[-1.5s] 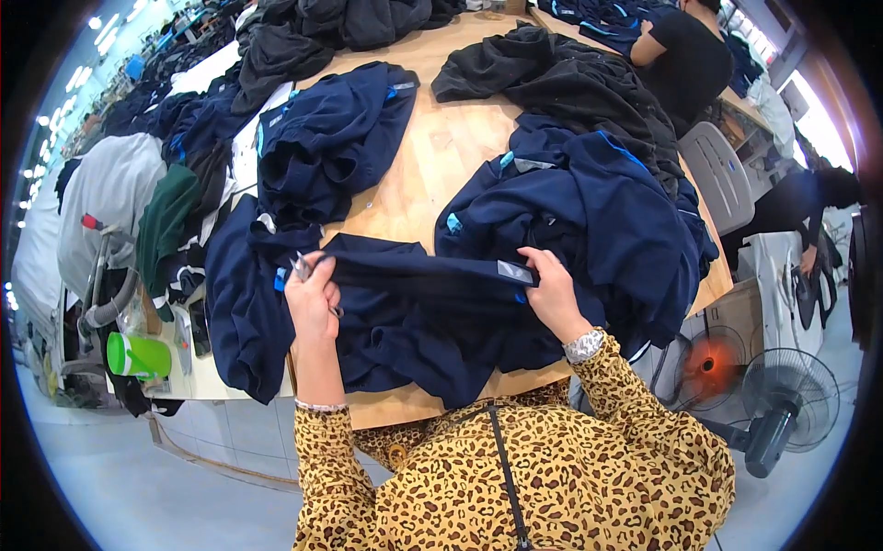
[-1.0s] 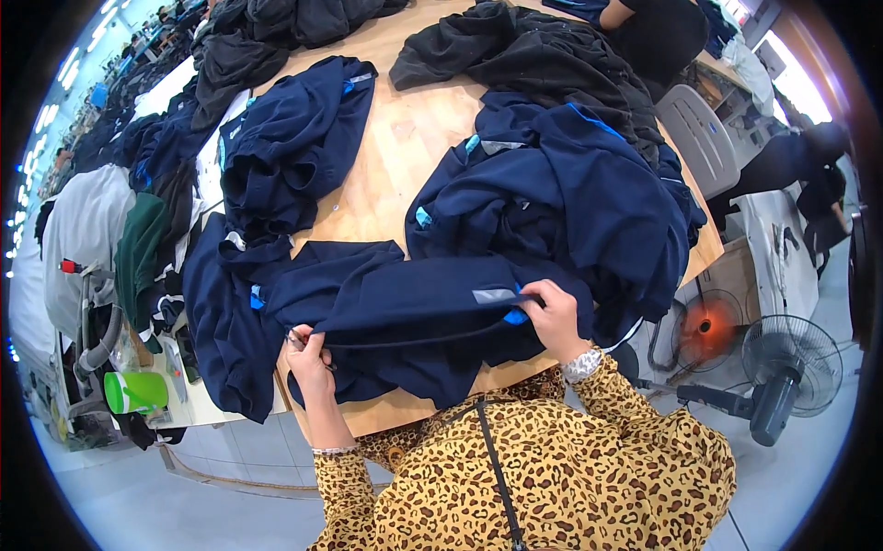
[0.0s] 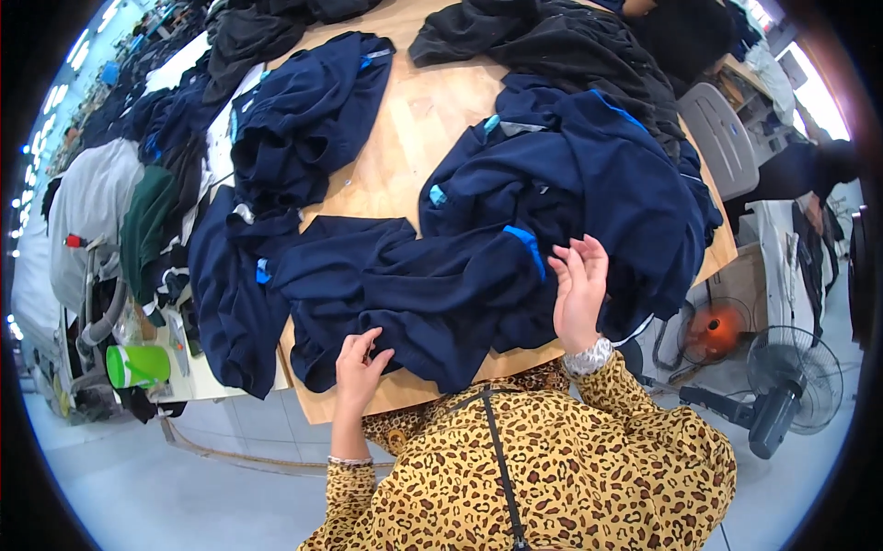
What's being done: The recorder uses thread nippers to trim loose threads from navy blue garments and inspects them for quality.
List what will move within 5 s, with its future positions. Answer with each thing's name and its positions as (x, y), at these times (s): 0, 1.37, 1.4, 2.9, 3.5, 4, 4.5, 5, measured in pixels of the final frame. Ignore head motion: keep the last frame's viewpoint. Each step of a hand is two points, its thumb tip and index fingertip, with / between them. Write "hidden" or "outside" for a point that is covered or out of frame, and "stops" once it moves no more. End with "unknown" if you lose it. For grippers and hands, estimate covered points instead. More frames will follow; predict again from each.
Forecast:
navy garment with bright blue trim: (407, 300) (419, 335) (419, 335) (426, 307) (434, 307) (414, 315) (415, 314) (425, 314)
metal thread nippers: hidden hidden hidden hidden hidden (267, 340) (269, 362) (282, 361)
left hand: (389, 355)/(381, 336) (370, 319)/(361, 302) (375, 328)/(367, 305) (405, 387)/(405, 382) (341, 299)/(343, 288) (278, 323)/(278, 320) (276, 341)/(273, 337) (294, 339)/(290, 341)
right hand: (566, 254)/(571, 245) (390, 322)/(380, 312) (396, 320)/(388, 312) (520, 320)/(513, 320) (513, 307)/(526, 280) (476, 332)/(485, 317) (515, 307)/(531, 302) (531, 295)/(548, 288)

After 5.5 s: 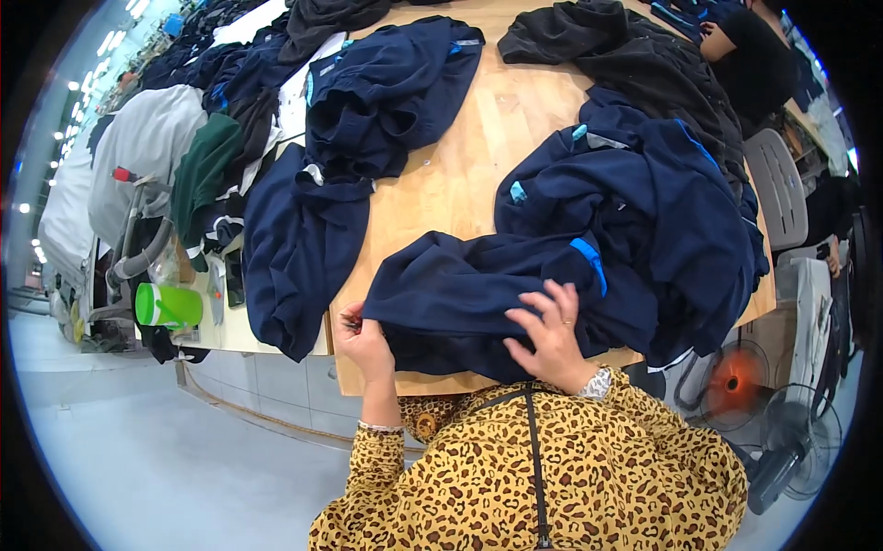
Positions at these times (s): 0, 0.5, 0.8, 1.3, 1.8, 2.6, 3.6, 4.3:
navy garment with bright blue trim: (472, 303) (473, 308) (492, 299) (495, 302) (503, 299) (497, 299) (493, 292) (488, 293)
metal thread nippers: (350, 322) (432, 309) (440, 324) (455, 347) (469, 370) hidden (535, 300) (543, 299)
left hand: (370, 304)/(366, 306) (436, 301)/(433, 291) (418, 299)/(414, 292) (418, 317)/(418, 310) (495, 358)/(485, 342) (552, 277)/(547, 288) (538, 318)/(530, 289) (543, 314)/(538, 288)
right hand: (515, 340)/(515, 313) (507, 293)/(494, 282) (585, 277)/(576, 267) (582, 284)/(577, 275) (585, 280)/(581, 262) (563, 294)/(584, 268) (571, 279)/(563, 282) (566, 284)/(561, 287)

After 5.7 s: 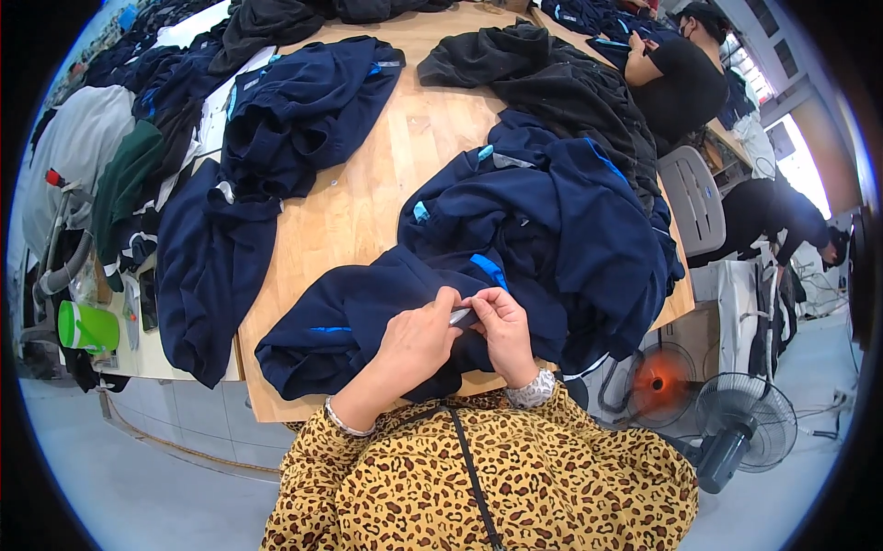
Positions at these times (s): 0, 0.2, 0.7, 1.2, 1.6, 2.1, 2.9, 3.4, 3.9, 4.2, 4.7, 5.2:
metal thread nippers: (458, 315) (441, 308) (424, 351) (420, 346) (426, 343) (424, 316) (418, 298) (417, 309) (415, 321) (436, 324) (435, 349) (435, 350)
left hand: (456, 330)/(450, 305) (451, 327)/(438, 298) (415, 342)/(420, 334) (418, 339)/(420, 331) (428, 338)/(424, 333) (448, 312)/(436, 305) (446, 314)/(441, 304) (446, 315)/(444, 307) (440, 315)/(433, 306) (448, 324)/(451, 324) (452, 320)/(453, 329) (452, 321)/(452, 331)
right hand: (480, 297)/(473, 300) (488, 291)/(482, 291) (498, 285)/(492, 284) (480, 294)/(479, 283) (471, 307)/(477, 282) (464, 313)/(474, 280) (461, 318)/(479, 271) (460, 319)/(481, 268) (463, 315)/(484, 265) stops

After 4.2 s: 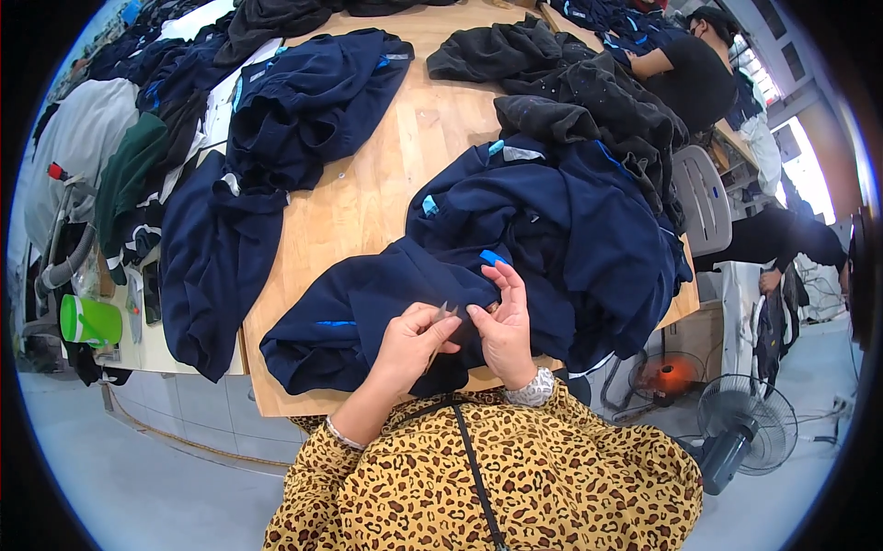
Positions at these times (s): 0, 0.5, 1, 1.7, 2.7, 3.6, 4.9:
metal thread nippers: (441, 320) (441, 345) (440, 346) (432, 328) (414, 306) hidden (445, 307)
left hand: (454, 320)/(457, 321) (458, 317)/(459, 325) (458, 318)/(458, 328) (446, 309)/(448, 311) (437, 310)/(436, 309) (438, 301)/(434, 302) (451, 320)/(438, 294)
right hand: (471, 309)/(497, 260) (469, 312)/(496, 263) (469, 313)/(495, 264) (470, 312)/(498, 264) (460, 315)/(479, 265) (461, 311)/(476, 270) (474, 300)/(478, 274)

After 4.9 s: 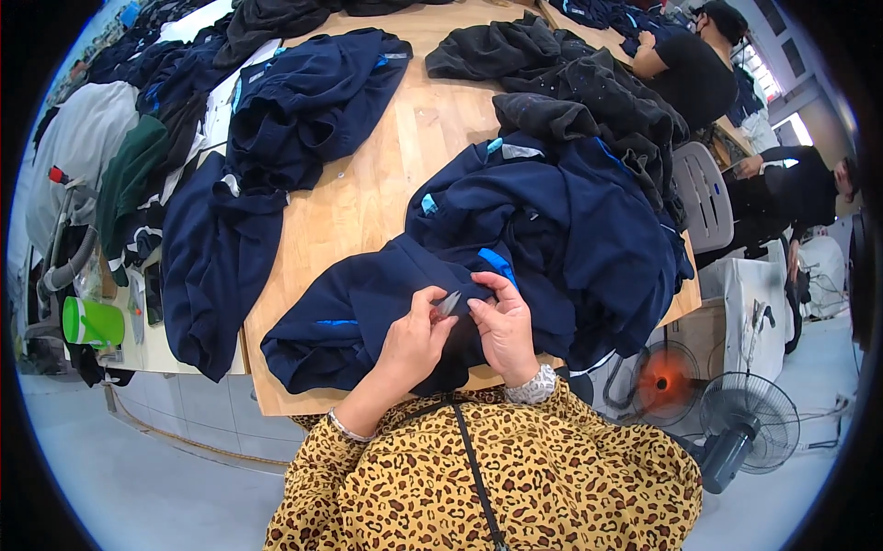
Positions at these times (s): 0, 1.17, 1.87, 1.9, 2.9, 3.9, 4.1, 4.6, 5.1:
metal thread nippers: (446, 306) (452, 328) (406, 373) (406, 375) (412, 380) hidden hidden hidden (372, 295)
left hand: (452, 319)/(439, 293) (458, 330)/(444, 314) (402, 342)/(411, 335) (402, 343)/(411, 336) (409, 351)/(419, 343) (460, 324)/(455, 317) (453, 302)/(444, 304) (414, 305)/(412, 302) (405, 292)/(406, 298)
right hand: (475, 299)/(479, 273) (480, 297)/(487, 269) (483, 315)/(477, 293) (479, 318)/(473, 296) (481, 319)/(485, 315) (469, 314)/(487, 319) (475, 312)/(489, 314) (471, 302)/(470, 300) (464, 292)/(459, 313)

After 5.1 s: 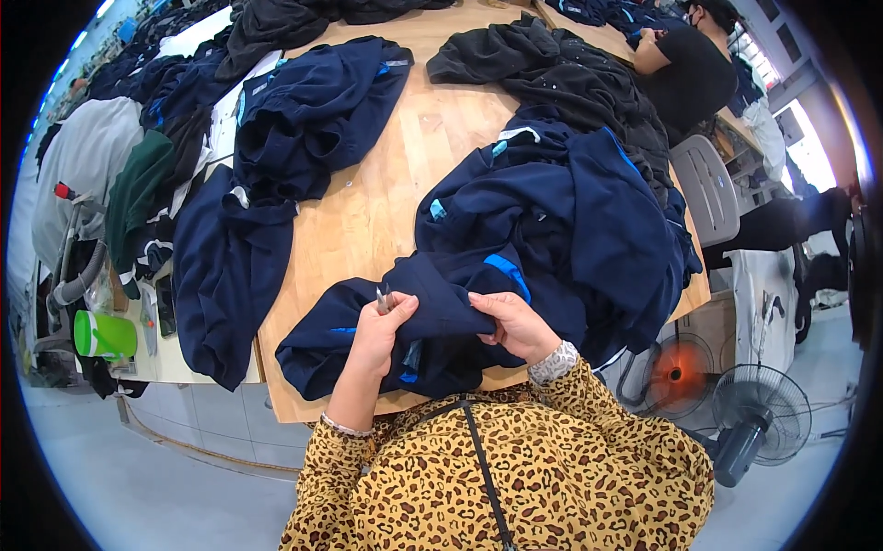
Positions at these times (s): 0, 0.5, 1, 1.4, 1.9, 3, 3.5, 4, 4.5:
navy garment with bright blue trim: (428, 325) (422, 335) (414, 323) stops
metal thread nippers: (384, 300) (408, 279) hidden hidden hidden hidden hidden (434, 319) (437, 320)
left hand: (416, 297)/(417, 303) (438, 293)/(436, 295) (393, 270)/(391, 263) (440, 293)/(436, 284) (447, 299)/(445, 289) (448, 304)/(440, 308) (433, 328)/(431, 300) (441, 337)/(423, 316) (443, 337)/(427, 318)
right hand: (474, 295)/(469, 316) (451, 315)/(452, 305) (459, 290)/(448, 266) (459, 293)/(455, 266) (464, 300)/(461, 274) (453, 310)/(451, 301) (455, 297)/(450, 300) stops

